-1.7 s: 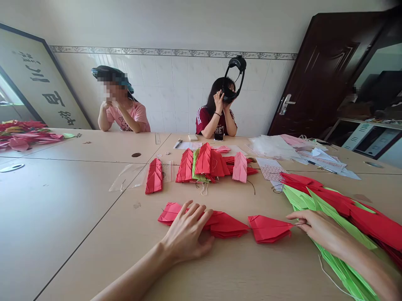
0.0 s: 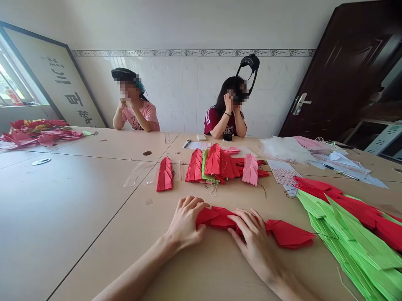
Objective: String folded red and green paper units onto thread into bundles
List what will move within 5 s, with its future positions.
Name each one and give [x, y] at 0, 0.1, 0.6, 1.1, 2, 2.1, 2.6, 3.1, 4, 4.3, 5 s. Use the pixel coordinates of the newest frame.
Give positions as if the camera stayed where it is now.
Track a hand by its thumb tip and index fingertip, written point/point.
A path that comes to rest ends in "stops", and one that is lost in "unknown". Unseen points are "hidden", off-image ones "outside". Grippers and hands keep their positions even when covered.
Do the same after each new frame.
left hand: [199, 225]/[210, 208] [201, 226]/[212, 210] [196, 215]/[200, 207] [194, 219]/[201, 203] [199, 208]/[203, 201] [200, 215]/[205, 206] [204, 225]/[208, 214] [208, 228]/[221, 211] [213, 231]/[221, 211] [208, 230]/[215, 217] [218, 229]/[218, 211]
right hand: [231, 227]/[226, 218] [233, 224]/[228, 219] [238, 221]/[234, 219] [241, 220]/[234, 213] [239, 220]/[234, 217] [239, 221]/[233, 217] [239, 226]/[231, 215] [238, 227]/[231, 213] [239, 228]/[231, 213] [241, 227]/[234, 212] [237, 223]/[233, 217]

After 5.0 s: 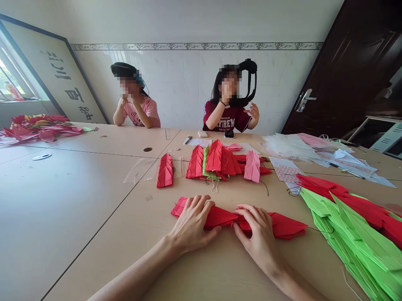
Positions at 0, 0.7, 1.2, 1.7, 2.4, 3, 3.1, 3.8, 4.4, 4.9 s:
red folded paper units on a dark thread: [237, 218] [238, 219] [238, 218] [238, 217] [233, 225] [232, 227] [232, 227] [230, 227] [230, 224] [229, 222]
left hand: [219, 227]/[218, 208] [209, 209]/[218, 202] [211, 224]/[221, 202] [209, 225]/[217, 205] [233, 239]/[239, 218] [229, 241]/[239, 217] [229, 240]/[239, 217] [228, 241]/[236, 225] [218, 236]/[230, 221] [214, 235]/[227, 221]
right hand: [238, 221]/[233, 214] [239, 220]/[236, 220] [240, 222]/[234, 215] [268, 230]/[251, 208] [252, 235]/[241, 218] [250, 231]/[240, 222] [249, 231]/[239, 221] [261, 245]/[250, 210] [281, 239]/[271, 228] [275, 228]/[270, 221]

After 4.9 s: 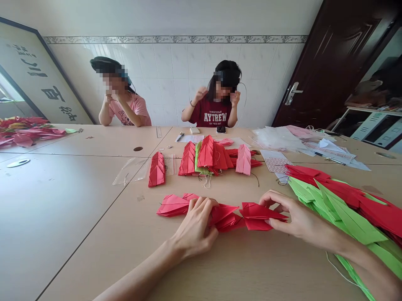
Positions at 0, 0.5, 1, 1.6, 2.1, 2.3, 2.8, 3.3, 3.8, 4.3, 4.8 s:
red folded paper units on a dark thread: [222, 216] [223, 216] [220, 216] [215, 218] [214, 218] [214, 218] [216, 217] [215, 216] [208, 216] [216, 218] [216, 216]
left hand: [208, 229]/[220, 214] [213, 229]/[223, 209] [232, 236]/[234, 209] [230, 234]/[234, 217] [229, 236]/[235, 216] [229, 236]/[235, 215] [228, 236]/[232, 214] [228, 236]/[234, 212] [223, 237]/[234, 213] [207, 234]/[221, 210] [208, 237]/[224, 210]
right hand: [266, 217]/[261, 211] [263, 218]/[256, 214] [252, 225]/[239, 217] [262, 229]/[263, 235] [259, 227]/[258, 233] [258, 227]/[258, 233] [250, 211]/[238, 211] [252, 204]/[240, 203] [235, 242]/[227, 213] [247, 237]/[234, 221] [224, 238]/[210, 217]

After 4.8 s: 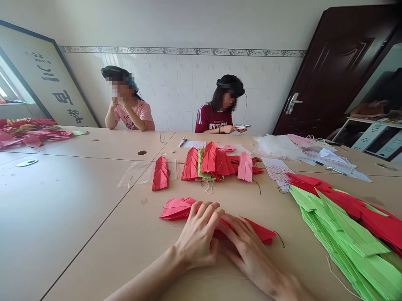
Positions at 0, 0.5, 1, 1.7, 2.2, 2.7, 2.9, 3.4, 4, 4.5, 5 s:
red folded paper units on a dark thread: [219, 222] [218, 223] [222, 222] [228, 223] [231, 222] [223, 225] [226, 223] stops
left hand: [210, 242]/[226, 216] [203, 228]/[213, 210] [173, 223]/[190, 198] [184, 219]/[195, 204] [190, 227]/[193, 208] [198, 235]/[191, 215] [196, 231]/[190, 212] [195, 235]/[192, 213] [198, 231]/[197, 213] stops
right hand: [226, 245]/[213, 223] [233, 236]/[224, 235] [240, 233]/[233, 234] [253, 232]/[249, 238] [254, 226]/[246, 226] [226, 231]/[219, 222] [235, 226]/[226, 218] [242, 228]/[231, 219] [213, 231]/[208, 215] [219, 229]/[215, 220] [219, 227]/[216, 224]

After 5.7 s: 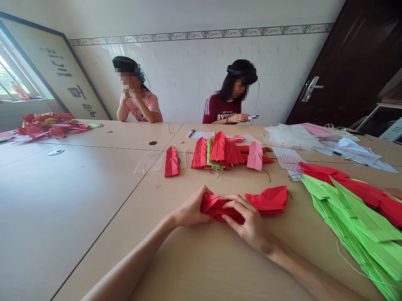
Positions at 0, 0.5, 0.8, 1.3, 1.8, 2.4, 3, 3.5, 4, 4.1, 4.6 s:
red folded paper units on a dark thread: [237, 206] [237, 209] [238, 210] [233, 209] [230, 208] [229, 209] [228, 210] [227, 211] [225, 215] stops
left hand: [214, 220]/[212, 201] [217, 226]/[215, 200] [220, 227]/[221, 202] [207, 217]/[206, 199] [205, 218]/[208, 197] [217, 220]/[222, 200] [223, 227]/[226, 199] [226, 225]/[228, 206] [223, 228]/[228, 212] stops
right hand: [225, 213]/[222, 211] [244, 200]/[232, 195] [247, 201]/[236, 202] [248, 209]/[249, 216] [255, 210]/[259, 214] [257, 210]/[261, 213] [256, 213]/[252, 213] [246, 216]/[248, 221] [248, 219]/[250, 226] stops

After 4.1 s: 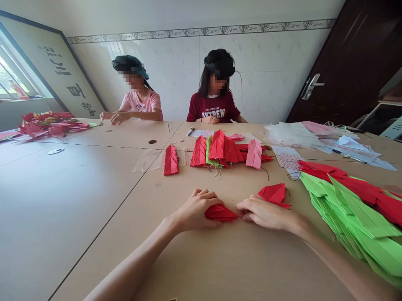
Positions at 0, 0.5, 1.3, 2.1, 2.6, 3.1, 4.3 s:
red folded paper units on a dark thread: [224, 212] [223, 213] [219, 210] [227, 211] [227, 213] [225, 213] [233, 215]
left hand: [221, 225]/[226, 210] [221, 227]/[225, 210] [186, 177]/[186, 179] [235, 232]/[235, 213] [231, 228]/[227, 216] [223, 218]/[221, 214] [237, 232]/[235, 207]
right hand: [245, 216]/[247, 223] [246, 217]/[248, 223] [244, 216]/[243, 222] [244, 217]/[240, 221] [247, 218]/[243, 221] [276, 226]/[256, 209] [263, 215]/[249, 210]

